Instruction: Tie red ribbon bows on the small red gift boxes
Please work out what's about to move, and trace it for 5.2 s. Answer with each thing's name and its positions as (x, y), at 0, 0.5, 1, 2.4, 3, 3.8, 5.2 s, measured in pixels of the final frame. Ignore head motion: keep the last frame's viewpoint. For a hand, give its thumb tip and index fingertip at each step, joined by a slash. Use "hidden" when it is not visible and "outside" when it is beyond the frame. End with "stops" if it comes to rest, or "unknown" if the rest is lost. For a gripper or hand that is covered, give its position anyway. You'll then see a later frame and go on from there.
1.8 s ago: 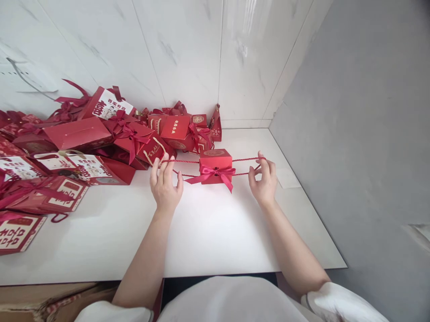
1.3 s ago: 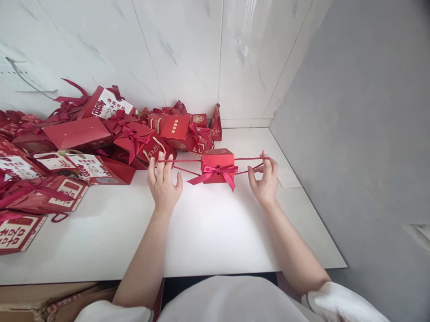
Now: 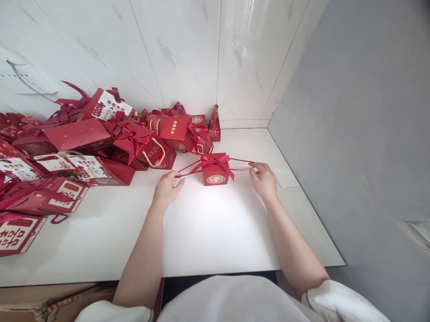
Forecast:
small red gift box with ribbon bow: (215, 169) (215, 170) (209, 172) (210, 175) (213, 174) (205, 174) (217, 172)
left hand: (183, 179)/(182, 177) (199, 181)/(193, 164) (201, 178)/(197, 164) (198, 178)/(198, 170) (200, 177)/(193, 168) (190, 175)/(198, 169) (214, 187)/(204, 169)
right hand: (253, 170)/(249, 165) (237, 183)/(233, 164) (221, 187)/(222, 167) (225, 182)/(226, 164) (224, 181)/(230, 163) (225, 181)/(229, 165) (228, 175)/(233, 166)

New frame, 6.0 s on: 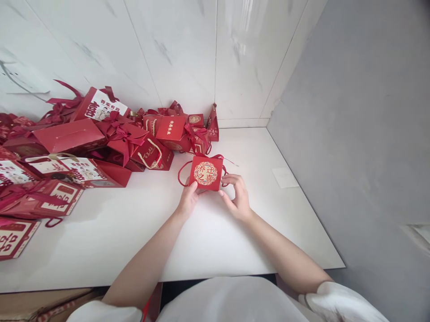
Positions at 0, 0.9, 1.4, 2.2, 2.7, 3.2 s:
small red gift box with ribbon bow: (206, 173) (216, 178) (212, 168) (216, 171) (213, 166) (202, 169)
left hand: (196, 180)/(202, 172) (207, 189)/(200, 167) (191, 183)/(209, 178) (203, 183)/(200, 172) (194, 183)/(200, 172) (186, 174)/(198, 169)
right hand: (220, 192)/(219, 181) (226, 184)/(221, 168) (219, 187)/(225, 167) (225, 178)/(220, 187) (220, 183)/(223, 170) (220, 189)/(214, 176)

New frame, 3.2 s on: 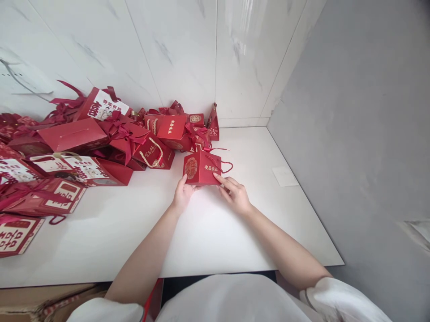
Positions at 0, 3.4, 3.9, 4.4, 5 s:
small red gift box with ribbon bow: (202, 168) (198, 171) (197, 168) (208, 176) (216, 180)
left hand: (186, 173)/(198, 168) (207, 187)/(188, 168) (204, 184)/(179, 169) (213, 191)/(195, 175) (199, 183)/(196, 175)
right hand: (220, 187)/(214, 174) (232, 173)/(226, 163) (225, 177)/(220, 173) (224, 180)/(224, 185) (230, 178)/(234, 183)

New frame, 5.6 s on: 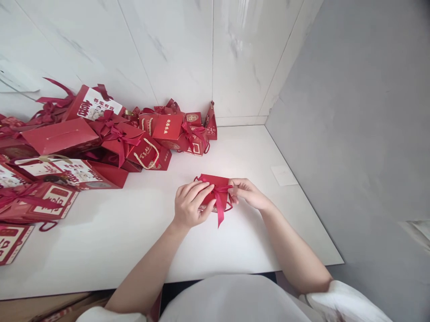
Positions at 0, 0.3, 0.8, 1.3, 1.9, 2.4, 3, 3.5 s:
small red gift box with ribbon bow: (214, 192) (215, 192) (214, 191) (215, 191) (214, 193) (213, 191) (210, 186) (209, 184)
left hand: (212, 198)/(214, 187) (214, 199)/(219, 188) (213, 198)/(218, 188) (213, 198)/(219, 192) (213, 199)/(218, 187) (213, 198)/(217, 187) (211, 194)/(212, 182) (206, 190)/(193, 169)
right hand: (228, 189)/(232, 197) (229, 181)/(233, 190) (227, 177)/(228, 182) (224, 175)/(228, 176) (207, 172)/(208, 177) (210, 172)/(203, 179) (212, 161)/(207, 171) (231, 160)/(220, 165)

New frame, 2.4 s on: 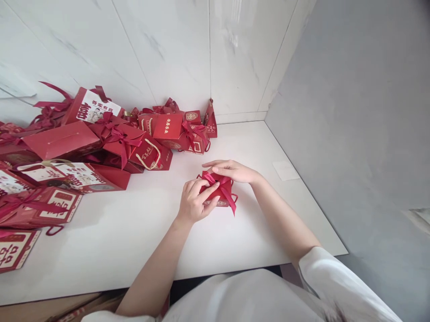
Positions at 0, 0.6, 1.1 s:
small red gift box with ribbon bow: (216, 189) (213, 183) (211, 181)
left hand: (216, 195)/(220, 184) (215, 191)/(215, 180) (209, 188)/(195, 168)
right hand: (213, 169)/(206, 176) (214, 159)/(210, 169) (233, 157)/(221, 162)

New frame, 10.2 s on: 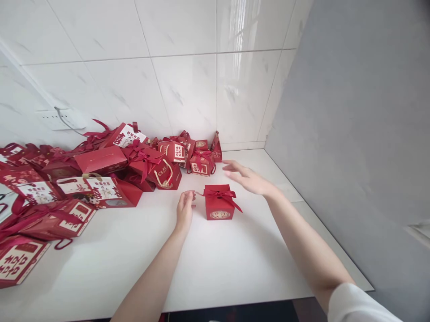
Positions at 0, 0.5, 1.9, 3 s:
small red gift box with ribbon bow: (219, 202) (216, 201) (218, 195) (210, 204)
left hand: (192, 192)/(194, 193) (202, 198)/(199, 194) (209, 202)/(207, 204) (200, 194)/(200, 206)
right hand: (225, 177)/(220, 166) (231, 192)/(228, 189) (218, 216)/(213, 218) (225, 220)/(226, 230)

